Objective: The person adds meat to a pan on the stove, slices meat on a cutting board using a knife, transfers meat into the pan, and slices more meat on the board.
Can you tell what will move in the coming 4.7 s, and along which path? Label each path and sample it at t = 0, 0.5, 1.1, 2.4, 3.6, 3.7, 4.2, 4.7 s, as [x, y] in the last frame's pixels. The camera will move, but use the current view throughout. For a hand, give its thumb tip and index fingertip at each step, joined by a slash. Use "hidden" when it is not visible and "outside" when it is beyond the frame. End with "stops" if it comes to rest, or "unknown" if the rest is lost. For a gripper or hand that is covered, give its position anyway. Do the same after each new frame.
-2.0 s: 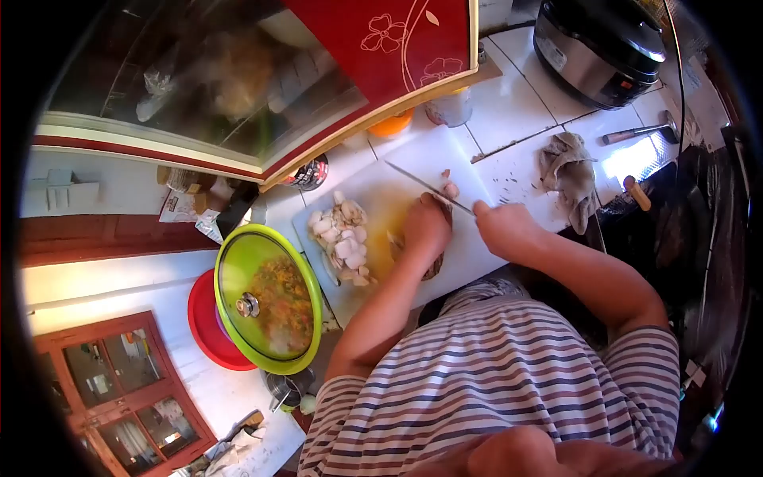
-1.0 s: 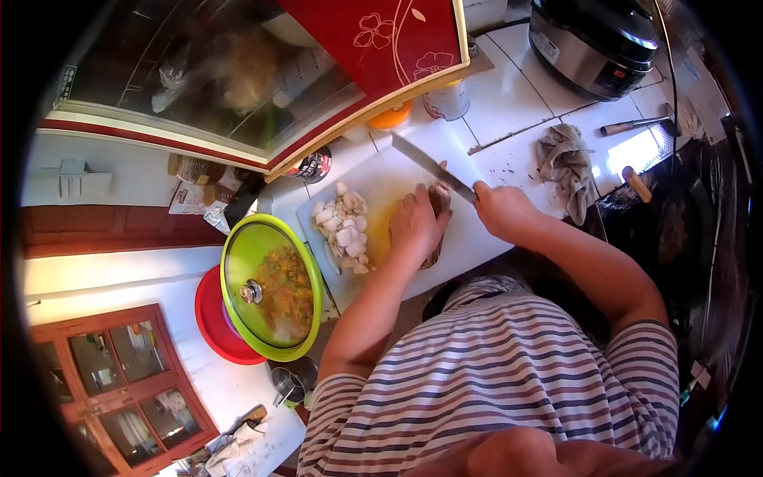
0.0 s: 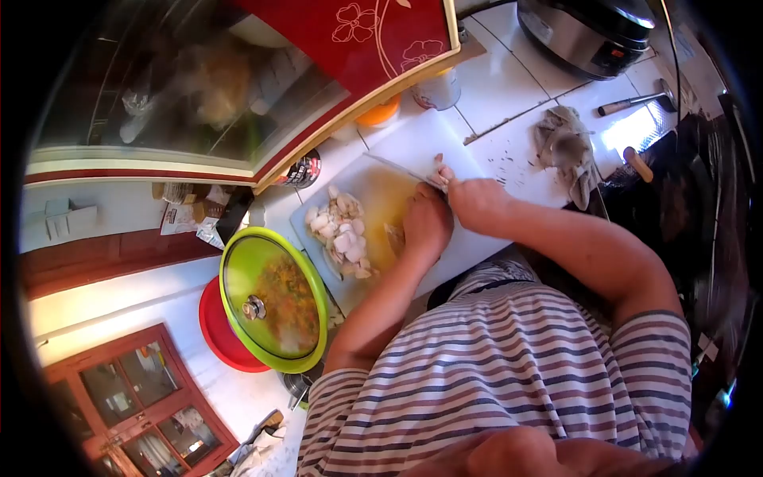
steel cleaver with wooden handle: [415, 176] [443, 185] [425, 183] [429, 173] [410, 185] [398, 175] [461, 208] [405, 175]
left hand: [442, 199]/[433, 191] [443, 196]/[432, 198] [440, 199]/[431, 196] [448, 198]/[432, 191] [443, 215]/[435, 206] [452, 213]/[440, 205] [446, 211]/[432, 207] [452, 205]/[439, 202]
right hand: [459, 201]/[460, 185] [496, 211]/[493, 201] [474, 217]/[469, 205] [475, 193]/[472, 182] [453, 217]/[454, 206] [447, 205]/[448, 194] [512, 243]/[514, 229] [444, 192]/[442, 177]

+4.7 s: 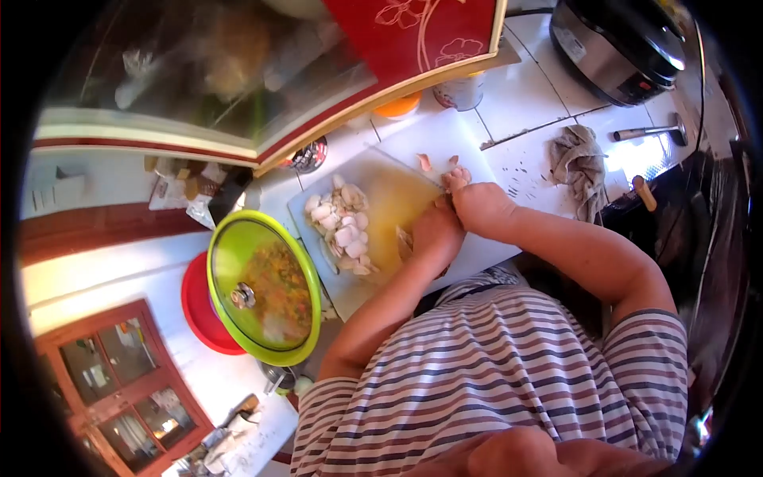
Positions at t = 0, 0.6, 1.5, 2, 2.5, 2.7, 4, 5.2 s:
steel cleaver with wooden handle: [420, 174] [468, 211] [439, 195] [418, 182] [485, 164] [513, 187] [695, 290] [571, 208]
large chunk of cooked meat: [405, 243] [404, 243] [434, 253] [438, 255] [428, 253] stops
handful of pinkish meat slices: [455, 176] [455, 176] [455, 176] [455, 176] [455, 176] [457, 176] [699, 244] hidden
left hand: [463, 211]/[450, 205] [457, 213]/[444, 204] [448, 202]/[430, 196] [451, 202]/[427, 194] [439, 202]/[408, 187] [447, 187]/[426, 166] [709, 246]/[708, 230] [525, 304]/[525, 287]
right hand: [459, 197]/[457, 181] [512, 250]/[514, 239] [486, 237]/[480, 222] [458, 216]/[452, 200] [512, 203]/[508, 201] [527, 214]/[524, 216] [683, 291]/[683, 290] [540, 283]/[524, 273]

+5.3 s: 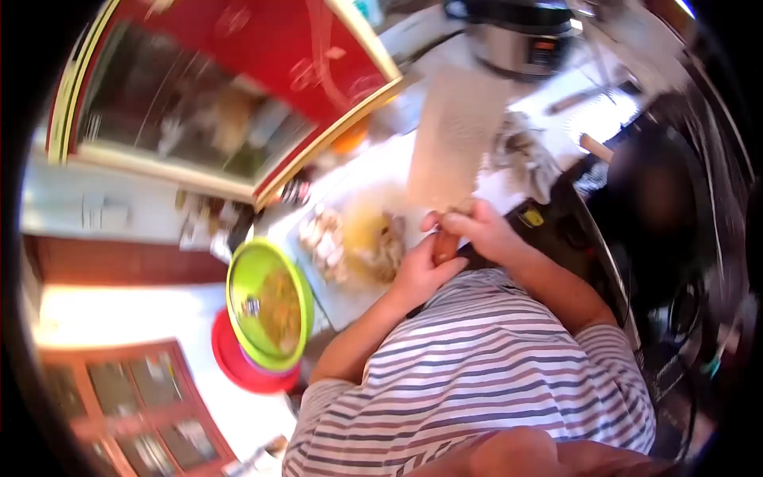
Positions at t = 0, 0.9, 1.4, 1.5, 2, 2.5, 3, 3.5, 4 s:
steel cleaver with wooden handle: [451, 149] [423, 194] [428, 188] [426, 178] [403, 198] [402, 189] [404, 210] [398, 212] [387, 192]
large chunk of cooked meat: [384, 248] [394, 249] [401, 238] [395, 228] [393, 221] [404, 234] [395, 230] [394, 233] [384, 218]
left hand: [458, 263]/[450, 248] [389, 248]/[378, 245] [390, 234]/[387, 230] [384, 227]/[380, 222] [384, 214]/[377, 216] [388, 214]/[381, 212] [380, 205]/[375, 206] [378, 209]/[374, 212] [363, 211]/[359, 207]
right hand: [447, 222]/[429, 224] [463, 217]/[455, 206] [460, 217]/[453, 211] [459, 211]/[452, 203] [438, 231]/[433, 221] [434, 209]/[435, 206] [436, 235]/[436, 230] [429, 231]/[429, 231] [422, 219]/[429, 213]

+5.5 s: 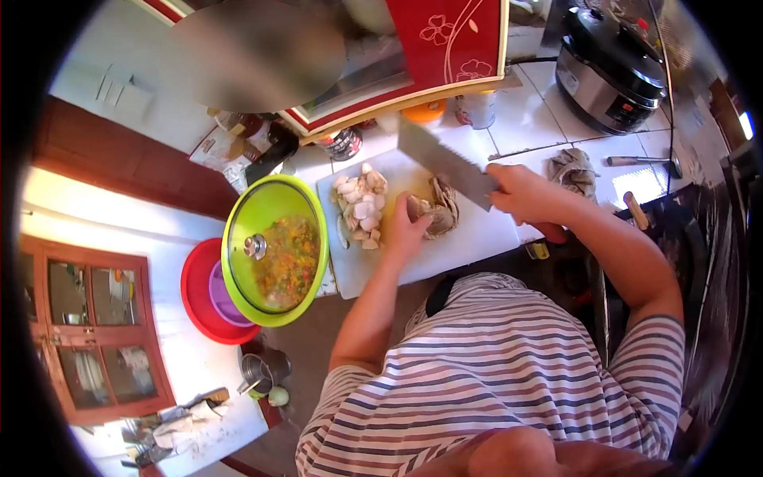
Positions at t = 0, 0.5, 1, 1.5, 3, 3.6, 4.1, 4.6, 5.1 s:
steel cleaver with wooden handle: [453, 167] [495, 196] [496, 201] [508, 207] [483, 190] [461, 190] [492, 222] [504, 220] [493, 211]
large chunk of cooked meat: [438, 211] [430, 205] [424, 198] stops
small dark strip of meat: [415, 207] [420, 186] [468, 209] [480, 206] [476, 206] [469, 210] [467, 214] [477, 211] [483, 215]
left hand: [425, 212]/[408, 194] [419, 180]/[418, 172] [470, 191]/[471, 188] [479, 207]/[476, 204] [477, 214]/[477, 209] [476, 221]/[477, 210] [472, 220]/[473, 211] [478, 212]/[475, 213] [483, 215]/[482, 211]
right hand: [498, 200]/[497, 194] [526, 233]/[523, 231] [518, 241]/[514, 236] [533, 251]/[535, 242] [511, 228]/[514, 221] [495, 232]/[497, 226] [533, 262]/[533, 254] [531, 262]/[533, 254] [514, 257]/[518, 250]

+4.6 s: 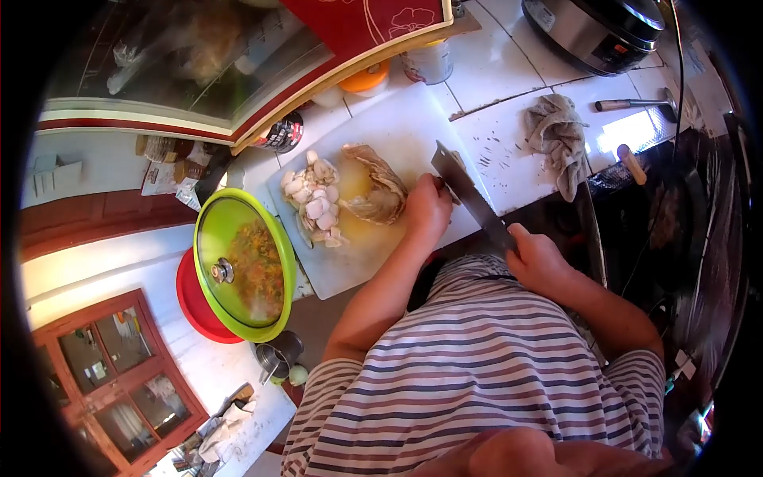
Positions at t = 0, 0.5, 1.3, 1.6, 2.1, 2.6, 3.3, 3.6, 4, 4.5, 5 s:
steel cleaver with wooden handle: [475, 203] [461, 191] [470, 202] [469, 205] [438, 156] [470, 196] [458, 173] [479, 199] [479, 198] [482, 201] [467, 199]
right hand: [510, 251]/[513, 240] [490, 245]/[494, 235] [499, 254]/[504, 242] [501, 257]/[506, 247] [464, 206]/[471, 197] [502, 247]/[505, 234] [487, 221]/[493, 212] [506, 248]/[510, 237] [509, 245]/[509, 239] [513, 250]/[516, 245] [497, 247]/[502, 237]

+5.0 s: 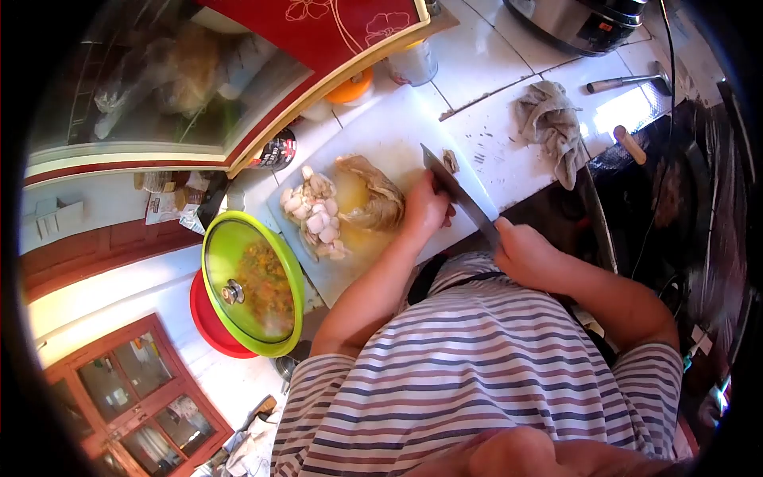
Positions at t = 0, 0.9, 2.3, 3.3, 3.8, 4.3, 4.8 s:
steel cleaver with wooden handle: [464, 200] [433, 151] [455, 179] [466, 194] [453, 164] [463, 187] [443, 168]
small dark strip of meat: [440, 186] [440, 184] [436, 181] [437, 180] [437, 181] [439, 178] [432, 172]
left hand: [441, 194]/[445, 182] [436, 184]/[443, 182] [434, 183]/[437, 186] [435, 182]/[436, 182] [434, 181]/[438, 187] [437, 182]/[438, 179] [432, 177]/[432, 173]
right hand: [497, 246]/[502, 235] [464, 188]/[465, 183] [488, 221]/[489, 213] [494, 240]/[496, 232] [480, 206]/[480, 195] [494, 231]/[490, 222] [474, 215]/[475, 211]

